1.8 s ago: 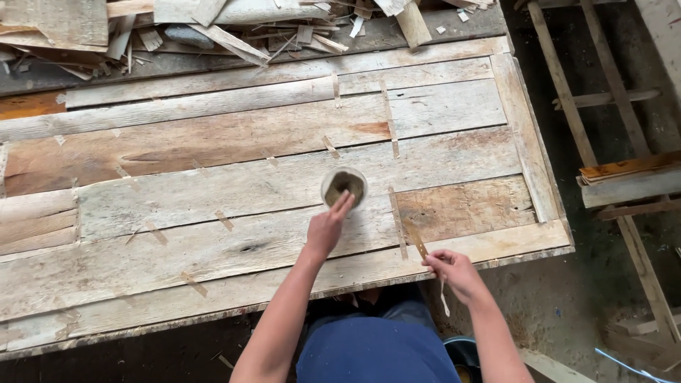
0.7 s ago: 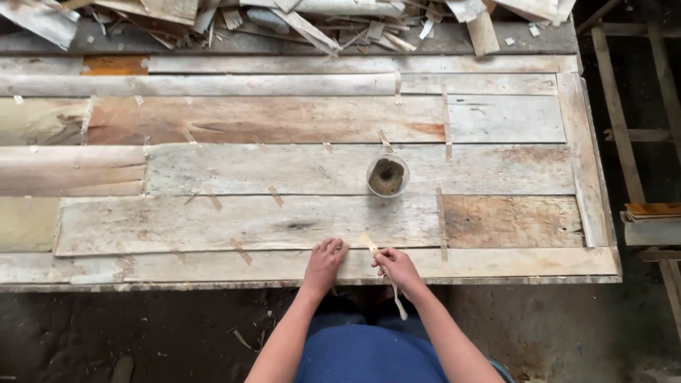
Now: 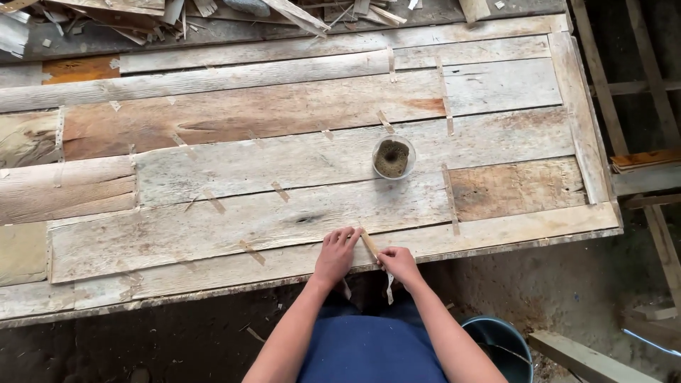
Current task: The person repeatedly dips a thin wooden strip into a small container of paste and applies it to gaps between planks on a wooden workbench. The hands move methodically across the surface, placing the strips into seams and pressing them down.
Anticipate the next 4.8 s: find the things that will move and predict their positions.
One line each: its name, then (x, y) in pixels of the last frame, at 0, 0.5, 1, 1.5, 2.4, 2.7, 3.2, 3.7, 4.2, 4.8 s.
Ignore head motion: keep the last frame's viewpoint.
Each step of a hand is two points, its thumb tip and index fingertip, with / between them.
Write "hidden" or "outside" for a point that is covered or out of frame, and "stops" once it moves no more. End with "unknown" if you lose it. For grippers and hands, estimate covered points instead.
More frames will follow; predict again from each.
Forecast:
long thin brown tape strip: (381, 262) (381, 264) (385, 266) (383, 264) (381, 259) (381, 261) (383, 262) (373, 246) (370, 246) (394, 261)
left hand: (348, 249)/(360, 230) (348, 257)/(366, 237) (349, 254)/(366, 236) (347, 254)/(359, 230) (348, 255)/(364, 235) (348, 253)/(365, 234) (347, 257)/(366, 240) (347, 259)/(367, 245) stops
right hand: (377, 256)/(374, 259) (378, 255)/(375, 255) (377, 258)/(379, 255) (378, 259)/(378, 255) (376, 257)/(374, 253) (374, 256)/(378, 252) (370, 255)/(377, 250) (370, 247)/(373, 245) (371, 247)/(370, 246) (391, 245)/(400, 236)

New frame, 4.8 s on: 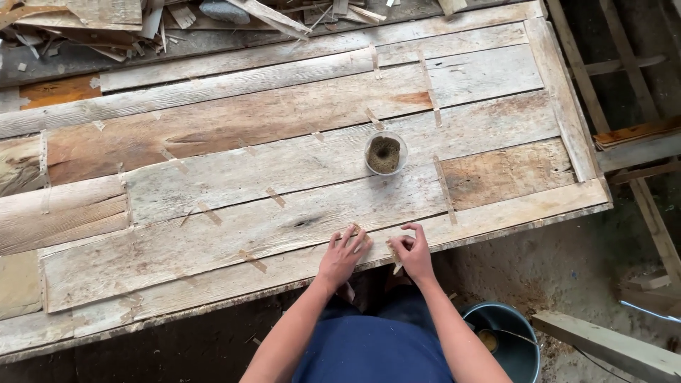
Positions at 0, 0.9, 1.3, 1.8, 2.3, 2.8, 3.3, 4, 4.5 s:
small clear plastic cup with brown contents: (385, 153) (385, 153) (385, 153) (385, 153) (383, 160) (318, 175) (386, 184) (310, 136) (310, 136)
long thin brown tape strip: (397, 255) (401, 255) (394, 262) (403, 255) (483, 225) (494, 181) (468, 176) (384, 186) (383, 183)
left hand: (351, 260)/(369, 244) (400, 253)/(402, 247) (391, 255)/(394, 247) (386, 228)/(382, 212) (370, 170)/(362, 163) (324, 199)/(306, 194) (379, 196)/(369, 189) (389, 213)/(382, 179) (383, 214)/(374, 177)
right hand: (392, 240)/(401, 230) (408, 229)/(402, 230) (398, 232)/(394, 234) (398, 246)/(391, 246) (477, 203)/(470, 205) (492, 173)/(484, 173) (464, 170)/(457, 167) (385, 188)/(387, 183) (384, 190)/(389, 187)

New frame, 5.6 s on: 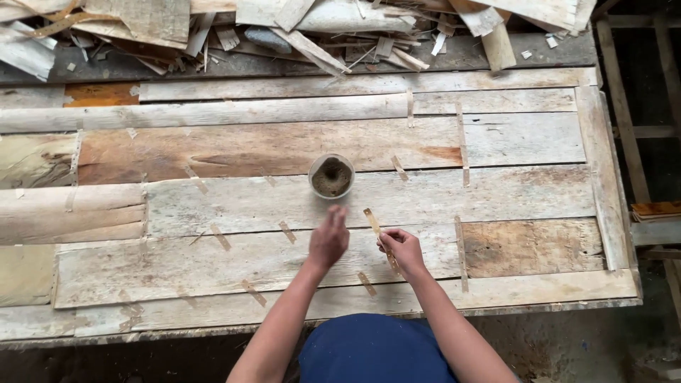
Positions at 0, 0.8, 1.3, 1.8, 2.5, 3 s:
left hand: (344, 229)/(348, 207) (354, 246)/(371, 230) (356, 248)/(372, 235) (357, 249)/(373, 234) (382, 235)/(380, 218) (365, 225)/(360, 213)
right hand: (379, 234)/(381, 233) (378, 245)/(379, 243) (372, 241)/(375, 241) (371, 247)/(372, 243) (381, 240)/(382, 232) (378, 249)/(374, 246)

